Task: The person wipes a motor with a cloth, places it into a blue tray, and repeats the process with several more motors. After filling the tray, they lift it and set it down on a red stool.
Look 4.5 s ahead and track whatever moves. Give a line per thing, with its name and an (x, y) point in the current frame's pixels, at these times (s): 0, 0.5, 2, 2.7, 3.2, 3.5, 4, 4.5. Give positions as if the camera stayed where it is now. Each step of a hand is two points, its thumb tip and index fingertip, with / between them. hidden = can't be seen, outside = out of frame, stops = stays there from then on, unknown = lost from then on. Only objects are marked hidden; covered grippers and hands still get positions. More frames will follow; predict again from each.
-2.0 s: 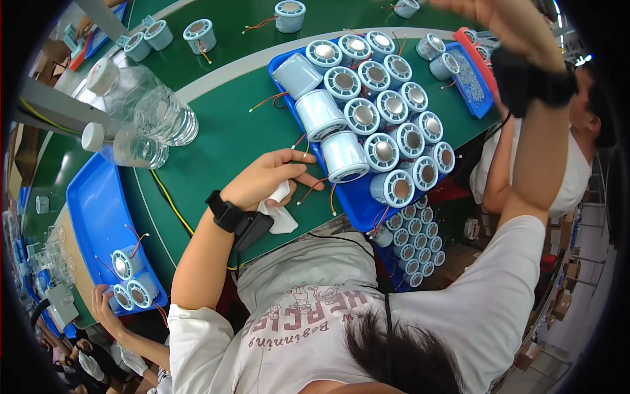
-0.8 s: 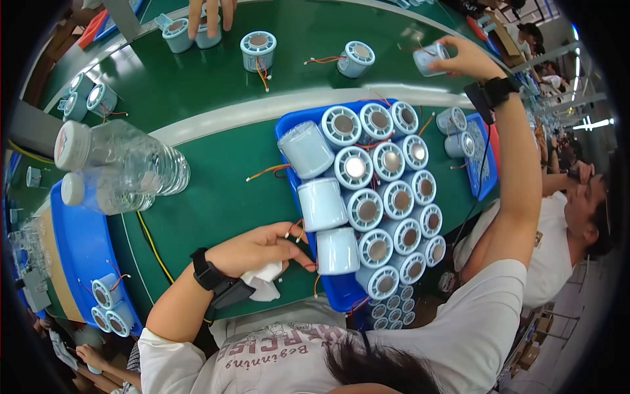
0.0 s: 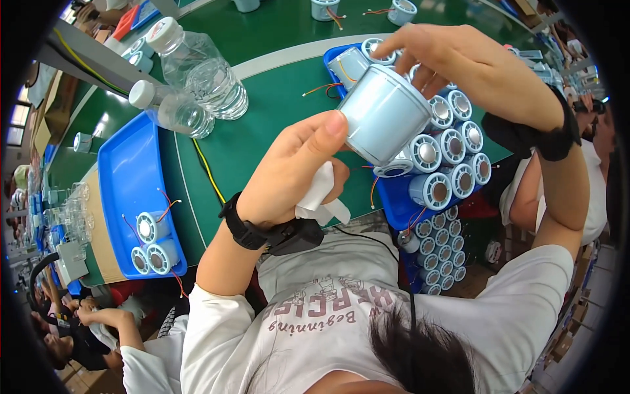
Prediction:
white cloth: (321, 195) (333, 188) (311, 184) (305, 195) (358, 216) (379, 255) (344, 216) (327, 185)
light blue motor: (384, 113) (396, 148) hidden (504, 111) stops
light blue motor: (402, 11) (402, 11) (452, 20) (451, 0) (425, 178) (450, 210) (510, 134) (511, 132)
left hand: (350, 130)/(362, 128) (388, 198)/(368, 127) (307, 107)/(341, 127) (343, 143)/(352, 129) (408, 214)/(401, 131) (424, 221)/(432, 190) (377, 171)/(372, 155) (345, 134)/(333, 126)
right hand: (399, 72)/(384, 69) (441, 155)/(388, 98) (458, 26)/(456, 1) (456, 20)/outside (454, 218)/(428, 124) (470, 223)/(458, 163) (503, 138)/(511, 133) (484, 41)/(481, 29)

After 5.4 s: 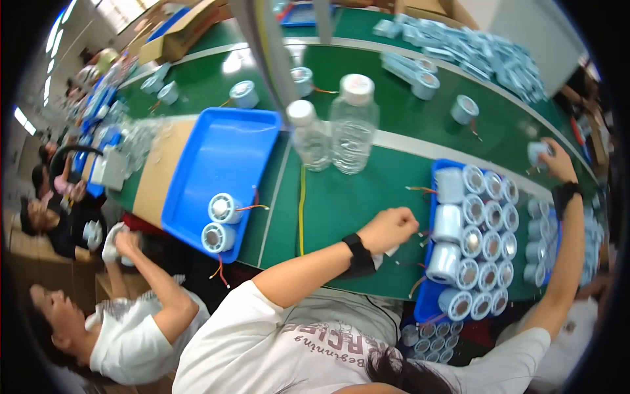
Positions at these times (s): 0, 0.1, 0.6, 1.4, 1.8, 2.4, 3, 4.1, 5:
white cloth: (384, 255) (383, 248) (430, 283) (400, 230) (402, 231) (399, 257) (350, 279) (349, 256) (343, 255)
blue tray of motors: (468, 241) (468, 241) (468, 241) (468, 241) (468, 241) (468, 241) (434, 250) (435, 227) (424, 225)
light blue motor: (538, 153) (540, 152) (491, 242) (525, 196) (540, 180) (526, 197) (526, 197) (526, 197) hidden
light blue motor: (465, 109) (465, 109) (465, 109) (465, 109) (465, 109) (465, 109) (533, 139) (536, 219) hidden
left hand: (415, 223)/(412, 228) (415, 220)/(414, 225) (475, 244)/(483, 232) (429, 201)/(429, 174) (427, 209)/(425, 185) (429, 241)/(428, 243) (374, 243)/(373, 244) (367, 221)/(373, 220) (361, 223)/(368, 219)
right hand: (545, 160)/(546, 143) (545, 166)/(543, 141) (502, 276)/(508, 221) (526, 209)/(528, 183) (542, 198)/(543, 169) (524, 184)/(525, 167) (523, 146)/(522, 119) (532, 225)/(536, 213) (467, 126)/(461, 96)

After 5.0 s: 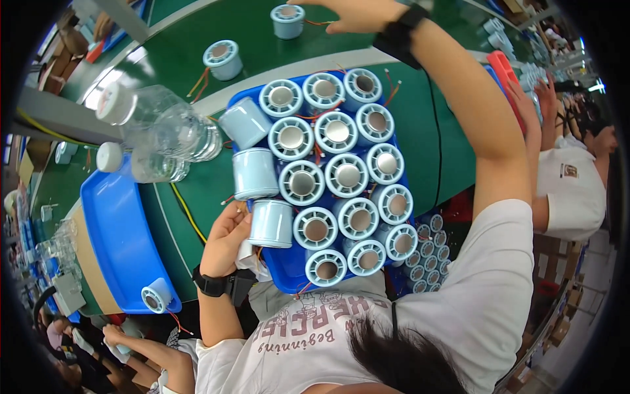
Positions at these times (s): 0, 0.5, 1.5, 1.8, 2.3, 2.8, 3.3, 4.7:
white cloth: (250, 259) (250, 263) (254, 257) (256, 261) (253, 262) (252, 261) (254, 252) (253, 272)
light blue motor: (287, 21) (328, 41) (469, 135) (464, 129) (464, 138) (463, 160) hidden hidden
light blue motor: (222, 59) (222, 59) (222, 59) (222, 59) (222, 59) (382, 94) (483, 191) hidden
left hand: (249, 216)/(256, 204) (252, 220)/(258, 212) (249, 211)/(259, 203) (249, 213)/(257, 206) (252, 219)/(259, 214) (252, 215)/(260, 210) (247, 206)/(255, 197) (254, 229)/(260, 220)
right hand: (328, 29)/(303, 0) (365, 61)/(321, 13) (473, 145)/(463, 132) (474, 129)/(462, 113) (337, 36)/(303, 18) (409, 105)/(380, 40) (487, 176)/(480, 164) (280, 7)/outside

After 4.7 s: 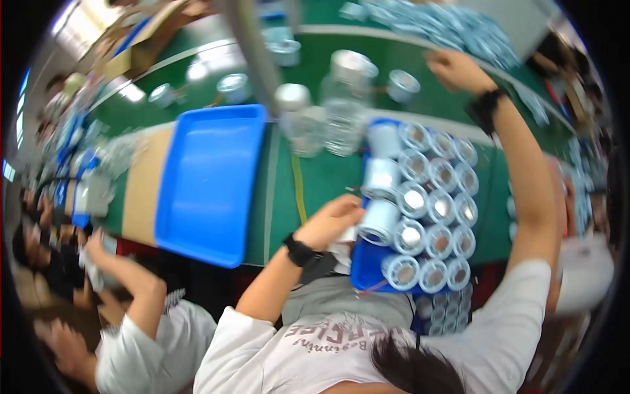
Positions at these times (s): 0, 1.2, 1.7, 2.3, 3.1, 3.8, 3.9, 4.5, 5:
white cloth: (343, 248) (352, 237) (355, 235) (346, 243) (348, 236) (346, 236) (346, 237) (342, 238) (361, 307)
light blue motor: (403, 86) (514, 176) (521, 172) (522, 178) (522, 185) stops
light blue motor: (364, 69) (364, 69) (364, 69) (364, 69) (505, 144) (515, 171) (514, 170) hidden hidden
left hand: (367, 211)/(371, 208) (369, 199)/(374, 200) (370, 198)/(373, 200) (367, 206)/(371, 205) (367, 204)/(372, 206) (350, 283)/(371, 288) (363, 282)/(377, 284) (360, 246)/(367, 249) (379, 299)/(385, 294)
right hand: (443, 74)/(437, 61) (521, 185)/(514, 155) (519, 155)/(524, 171) (444, 100)/(429, 73) (501, 144)/(498, 123) (509, 146)/(519, 152) (511, 138)/(520, 148) (512, 355)/(510, 352) (421, 360)/(412, 360)

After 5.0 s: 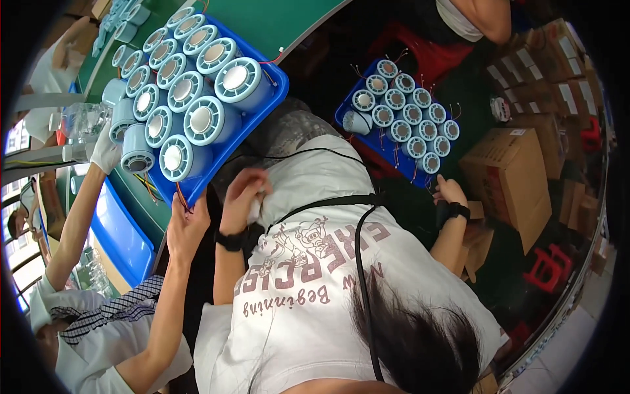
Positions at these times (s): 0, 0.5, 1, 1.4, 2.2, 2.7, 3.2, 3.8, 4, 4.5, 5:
white cloth: (255, 208) hidden hidden hidden hidden hidden hidden hidden hidden (129, 336) (89, 177)
blue tray of motors: (399, 120) (399, 120) (399, 120) (398, 113) (410, 104) (185, 219) (139, 317) (116, 309) stops
light blue motor: (139, 18) (139, 18) (139, 18) (139, 18) (139, 18) (139, 18) (139, 18) (139, 18) outside outside (95, 34)
left hand: (261, 184)/(266, 172) (319, 117)/(334, 98) (338, 92)/(338, 86) (350, 77)/(344, 87) (331, 72)/(332, 83) (145, 251)/(152, 245) (169, 369)/(166, 365) (167, 364)/(162, 348) (156, 356)/(155, 336) (117, 332)/(120, 309) (105, 151)/(74, 120)
right hand: (434, 171)/(429, 180) (348, 154)/(344, 141) (411, 223)/(399, 213) (455, 163)/(442, 160) (506, 138)/(498, 126) (381, 48)/(345, 50) (76, 248)/(86, 245) (52, 258)/(78, 254) (55, 158)/(66, 137) outside (102, 28)/(99, 27)

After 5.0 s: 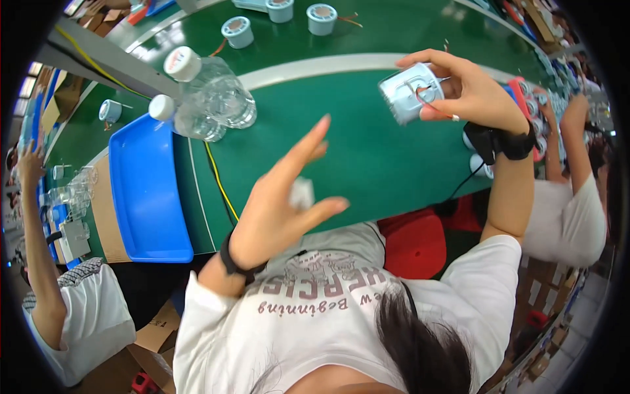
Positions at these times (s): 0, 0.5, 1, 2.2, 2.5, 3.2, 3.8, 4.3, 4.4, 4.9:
white cloth: (301, 194) (392, 179) (383, 183) (363, 174) (370, 193) (310, 181) (155, 257) (174, 255) (199, 244) (311, 180)
light blue motor: (411, 94) (442, 166) (443, 126) (460, 78) (458, 77) (449, 70) hidden hidden hidden hidden
light blue motor: (321, 19) (321, 19) (321, 19) (321, 19) (417, 23) (418, 106) hidden hidden hidden hidden
light blue motor: (237, 32) (237, 32) (237, 32) (237, 32) (237, 32) (237, 32) (237, 32) (373, 9) (366, 13) (361, 149)
left hand: (339, 197)/(323, 122) (426, 156)/(425, 168) (405, 125)/(419, 164) (377, 125)/(401, 143) (395, 154)/(410, 161) (322, 141)/(338, 131) (114, 260)/(108, 226) (138, 252)/(135, 219) (172, 230)/(170, 196) (344, 191)/(327, 125)
right hand: (423, 110)/(403, 69) (458, 199)/(462, 127) (434, 156)/(452, 113) (456, 83)/(457, 61) (417, 31)/(417, 1) (419, 120)/(428, 87) (428, 87)/(442, 68) (374, 12)/outside (374, 19)/outside (367, 183)/(363, 126)

